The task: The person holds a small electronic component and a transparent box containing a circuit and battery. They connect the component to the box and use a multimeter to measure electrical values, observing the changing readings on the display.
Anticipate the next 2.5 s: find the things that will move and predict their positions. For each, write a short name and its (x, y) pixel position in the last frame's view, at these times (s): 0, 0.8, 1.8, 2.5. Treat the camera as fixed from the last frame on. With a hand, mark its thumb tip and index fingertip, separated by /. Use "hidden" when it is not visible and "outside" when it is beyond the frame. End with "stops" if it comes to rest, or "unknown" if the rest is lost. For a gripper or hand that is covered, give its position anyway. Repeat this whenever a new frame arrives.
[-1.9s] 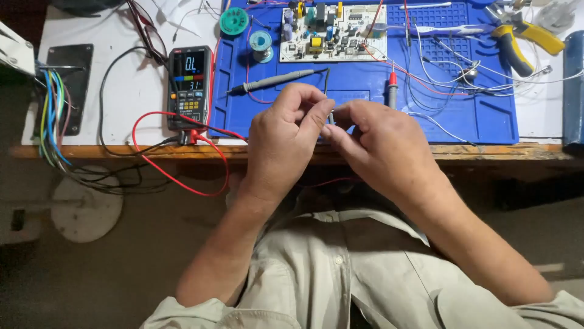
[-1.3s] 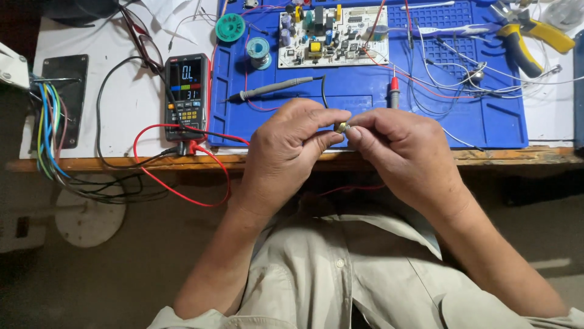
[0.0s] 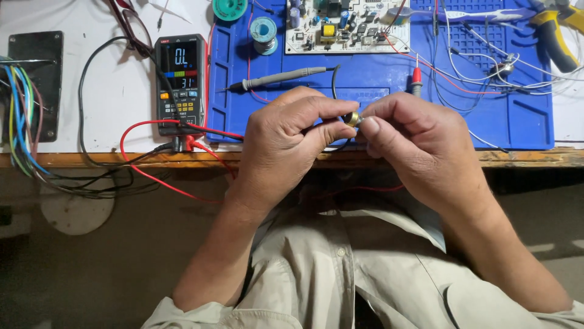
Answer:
small brass-and-silver potentiometer: (352, 120) (392, 189) (402, 254) (412, 251)
left hand: (354, 129)/(354, 106) (393, 198)/(397, 180) (407, 263)/(402, 254) (412, 254)/(415, 253)
right hand: (365, 121)/(363, 134) (396, 195)/(397, 185) (407, 252)/(398, 250) (411, 248)/(402, 244)

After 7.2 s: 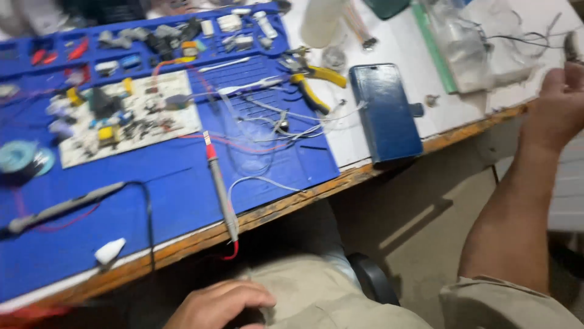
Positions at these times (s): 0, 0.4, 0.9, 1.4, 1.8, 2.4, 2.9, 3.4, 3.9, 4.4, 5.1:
small brass-and-silver potentiometer: (432, 100) (432, 100) (407, 163) (286, 260) (421, 144) (431, 114) (431, 114) (431, 114) (431, 114) hidden hidden
clear plastic parts box: (479, 44) (479, 44) (479, 44) (479, 44) (479, 44) (479, 44) (568, 21) (396, 181) (262, 214) (266, 206) (269, 208)
left hand: (269, 323)/(272, 301) (273, 322)/(279, 308) (269, 306)/(273, 288) (280, 273)/(286, 246) (285, 289)/(294, 273) (294, 233)/(310, 226) (288, 273)/(301, 265) (249, 306)/(246, 269) (187, 298)/(150, 262) (182, 277)/(164, 256) (170, 291)/(158, 265)

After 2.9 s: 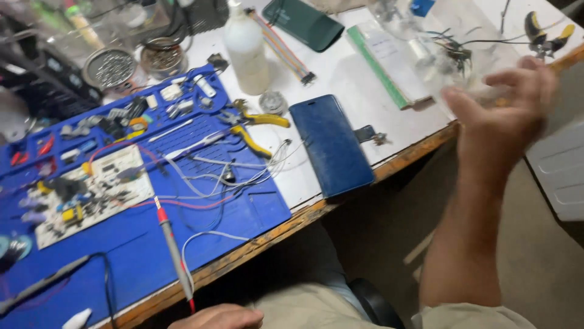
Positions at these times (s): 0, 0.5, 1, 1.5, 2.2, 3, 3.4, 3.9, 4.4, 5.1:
clear plastic parts box: (443, 50) (288, 244) (168, 295) (194, 276) (205, 273) (214, 265) (214, 269) (210, 269) (207, 272) (225, 271)
left hand: outside/(262, 320) outside outside outside outside (219, 291)/(216, 294) (219, 267)/(218, 274) (199, 256)/(199, 261) (227, 262)/(217, 268) (154, 305)/(157, 276)
right hand: (451, 89)/(486, 84) (414, 281)/(426, 235) (307, 303)/(308, 261) (310, 288)/(311, 242) (309, 287)/(310, 243) (300, 287)/(303, 243) (301, 288)/(302, 242) (303, 289)/(306, 243) (303, 294)/(304, 245) (314, 290)/(309, 242)

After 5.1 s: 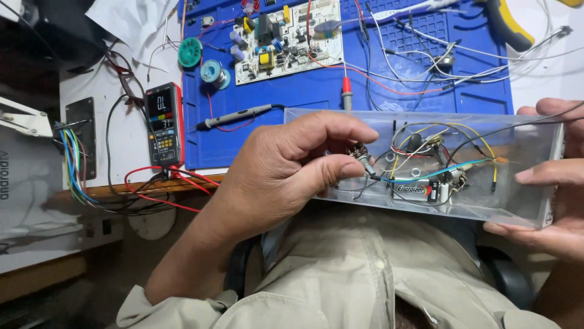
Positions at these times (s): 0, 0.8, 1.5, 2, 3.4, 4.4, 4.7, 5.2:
clear plastic parts box: (422, 167) (422, 165) (422, 165) (423, 164) (416, 162) (407, 170) (407, 167) (415, 163)
silver-shaft dual potentiometer: (360, 154) (354, 160) (353, 164) (357, 167) (365, 169) hidden hidden (410, 172)
round metal potentiometer with short wires and capacitor: (433, 142) (433, 142) (433, 142) (433, 142) (433, 142) hidden hidden (398, 146)
left hand: (359, 166)/(370, 139) (353, 172)/(360, 147) (352, 180)/(358, 152) (365, 192)/(357, 157) (369, 182)/(371, 162) (427, 155)/(424, 165) (429, 141)/(426, 161) (382, 151)/(405, 127)
right hand: (490, 236)/(525, 181) (493, 235)/(528, 181) (492, 236)/(528, 180) (493, 236)/(527, 175) (495, 233)/(536, 174) (498, 239)/(535, 185) (495, 239)/(531, 185) (494, 237)/(533, 175)

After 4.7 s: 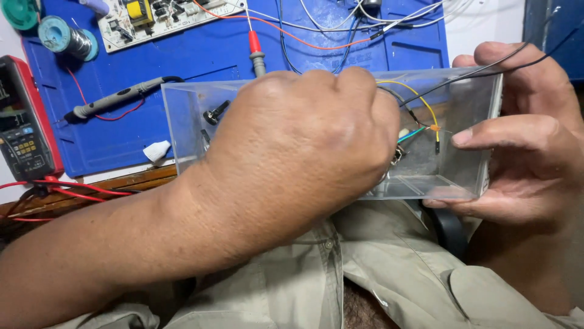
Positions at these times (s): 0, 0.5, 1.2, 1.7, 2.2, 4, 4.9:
clear plastic parts box: (338, 135) (347, 129) (352, 123) (353, 122) (327, 130) (383, 124) (350, 133)
round metal potentiometer with short wires and capacitor: hidden (308, 122) (286, 133) (288, 132) hidden (345, 125) hidden
left hand: (354, 105)/(354, 129) (290, 129)/(312, 94) (273, 157)/(290, 114) (273, 157)/(289, 110) (319, 135)/(342, 109) (259, 169)/(261, 176) (251, 152)/(259, 127)
right hand: (432, 206)/(466, 143) (431, 201)/(467, 131) (431, 198)/(469, 120) (432, 197)/(470, 121) (428, 205)/(463, 131) (500, 130)/(483, 72) (424, 204)/(460, 130)

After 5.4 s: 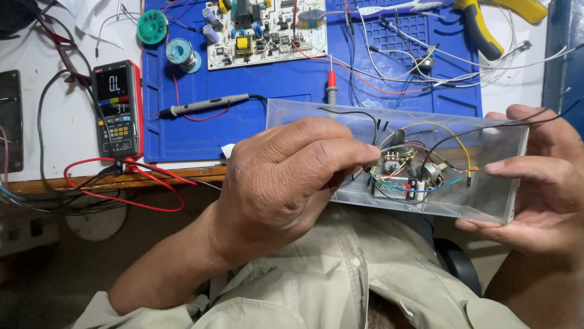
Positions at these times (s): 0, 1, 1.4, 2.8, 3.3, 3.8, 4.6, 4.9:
clear plastic parts box: (397, 161) (401, 155) (404, 152) outside hidden hidden hidden hidden
black-shaft potentiometer with blue and green leads: (370, 166) (341, 157) (340, 160) (198, 108) (237, 113) (236, 124) (273, 115) (283, 112)
left hand: (340, 155)/(369, 153) (330, 157)/(332, 148) (331, 159)/(329, 147) (194, 107)/(205, 126) (228, 111)/(229, 106) (237, 120)/(233, 114) unknown
right hand: (460, 229)/(496, 169) (465, 223)/(497, 163) (463, 225)/(504, 148) outside unknown

